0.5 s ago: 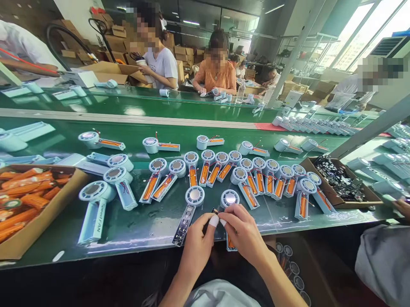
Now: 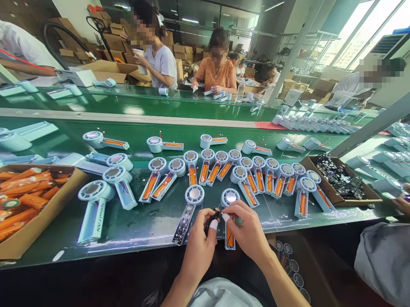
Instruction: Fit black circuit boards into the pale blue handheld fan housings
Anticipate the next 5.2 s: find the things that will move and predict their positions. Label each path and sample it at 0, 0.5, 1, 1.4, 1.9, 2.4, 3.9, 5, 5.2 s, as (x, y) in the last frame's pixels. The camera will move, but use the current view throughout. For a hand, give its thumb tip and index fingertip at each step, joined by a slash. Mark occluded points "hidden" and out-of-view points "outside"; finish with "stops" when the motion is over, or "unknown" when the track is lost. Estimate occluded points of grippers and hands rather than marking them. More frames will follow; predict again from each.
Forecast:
black circuit board: (211, 220) (214, 220) (215, 220) (213, 221) (213, 221) (212, 218) hidden hidden (249, 242)
left hand: (216, 221)/(217, 215) (213, 226)/(219, 213) (216, 222)/(223, 213) (212, 224)/(216, 211) (211, 225)/(222, 212) (205, 229)/(222, 216) (209, 227)/(221, 214) (219, 218)/(227, 214) (220, 216)/(227, 218)
right hand: (228, 215)/(221, 216) (226, 214)/(219, 218) (226, 214)/(219, 215) (240, 216)/(234, 213) (243, 212)/(239, 214) (223, 211)/(216, 211) (224, 216)/(218, 219) (228, 215)/(224, 212) (233, 214)/(232, 217)

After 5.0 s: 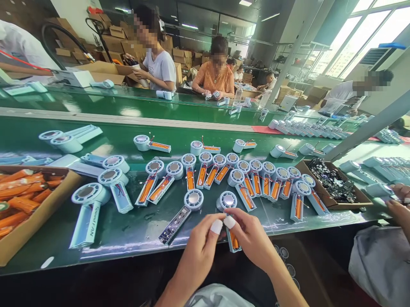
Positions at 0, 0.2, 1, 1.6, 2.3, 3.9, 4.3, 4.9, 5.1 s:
pale blue fan housing: (229, 213) (229, 213) (220, 225) (217, 220) (224, 222) (226, 215) (225, 214) (225, 206) (225, 206)
black circuit board: hidden (247, 246) (245, 241) (236, 240) (237, 248) (227, 234) (226, 229) (228, 216) (227, 215)
left hand: (217, 221)/(225, 217) (218, 219)/(224, 222) (229, 221)/(229, 222) (221, 217)/(222, 220) (227, 227)/(228, 216) (223, 213)/(230, 213) (226, 224)/(231, 219) (189, 234)/(192, 221) (190, 232)/(193, 221)
right hand: (225, 218)/(222, 216) (231, 217)/(229, 221) (236, 226)/(236, 216) (237, 243)/(233, 241) (230, 223)/(235, 255) (226, 249)/(230, 212) (231, 240)/(230, 216) (238, 229)/(228, 211) (236, 229)/(227, 216)

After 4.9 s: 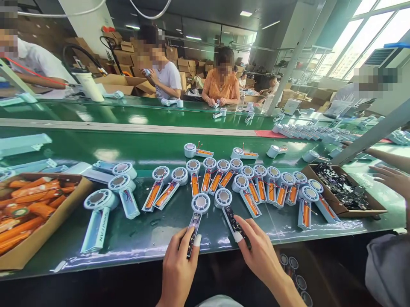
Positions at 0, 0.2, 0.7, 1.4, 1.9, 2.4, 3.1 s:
left hand: (194, 240)/(196, 227) (194, 238)/(198, 227) (193, 238)/(196, 225) (194, 235)/(198, 220) (194, 234)/(199, 220) (194, 235)/(198, 220) (202, 240)/(205, 222)
right hand: (243, 235)/(233, 216) (241, 236)/(231, 222) (240, 236)/(231, 218) (238, 230)/(227, 215) (234, 230)/(228, 214) (235, 230)/(228, 214) (218, 240)/(222, 216)

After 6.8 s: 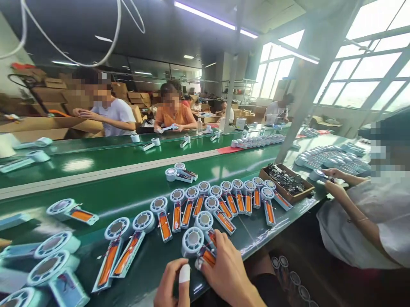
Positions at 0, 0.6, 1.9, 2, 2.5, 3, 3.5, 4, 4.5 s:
pale blue fan housing with orange battery: (201, 250) (206, 243) (187, 258) (186, 258) (190, 263) stops
black circuit board: hidden hidden (177, 296) (177, 296) (178, 276) (178, 276) (184, 274) (186, 271) (188, 273)
right hand: (201, 264)/(207, 234) (273, 177)/(274, 174) (200, 260)/(192, 269) (198, 262)/(190, 271) (199, 265)/(184, 266) (198, 267)/(187, 271) (196, 265)/(189, 272) (196, 263)/(190, 271) (199, 264)/(190, 266)

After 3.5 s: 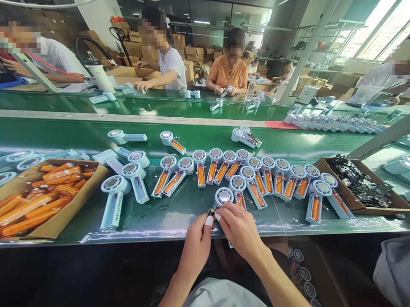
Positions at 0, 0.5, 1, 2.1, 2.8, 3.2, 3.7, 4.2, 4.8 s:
left hand: (214, 217)/(216, 229) (206, 222)/(217, 223) (209, 221)/(219, 222) (208, 218)/(214, 216) (207, 223)/(214, 211) (210, 220)/(218, 213) (206, 222)/(212, 204) (202, 228)/(219, 212) (206, 223)/(212, 211)
right hand: (221, 214)/(214, 216) (221, 213)/(215, 216) (224, 215)/(216, 212) (222, 214)/(213, 216) (221, 212)/(216, 215) (220, 213)/(210, 215) (233, 219)/(225, 217) (222, 209)/(219, 207) (219, 212)/(211, 212)

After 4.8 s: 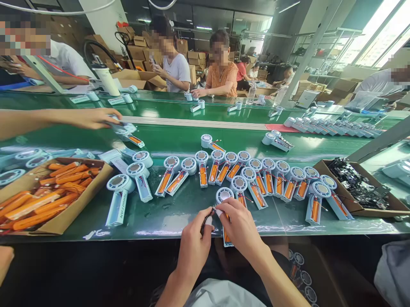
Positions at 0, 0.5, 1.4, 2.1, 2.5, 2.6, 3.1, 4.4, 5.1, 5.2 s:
pale blue fan housing with orange battery: (226, 211) (226, 211) (226, 211) (215, 223) (213, 223) (214, 222) (218, 221) (220, 219) (219, 212) (220, 213)
black circuit board: (207, 219) (207, 220) (219, 232) (241, 236) (234, 218) (238, 220) (228, 241) (225, 230) (222, 215) (222, 215)
left hand: (208, 221)/(214, 210) (210, 221)/(216, 210) (205, 213)/(218, 209) (211, 210)/(227, 219) (220, 218)/(222, 221) (218, 217)/(219, 221) (218, 218)/(221, 221) (218, 217)/(221, 214) (219, 215)/(216, 205) (219, 215)/(216, 206)
right hand: (221, 210)/(213, 211) (222, 211)/(213, 212) (222, 211)/(219, 209) (229, 223)/(230, 217) (228, 221)/(232, 213) (231, 218)/(230, 213) (227, 246)/(231, 257) (223, 236)/(223, 224) (229, 241)/(220, 213) (230, 244)/(219, 214)

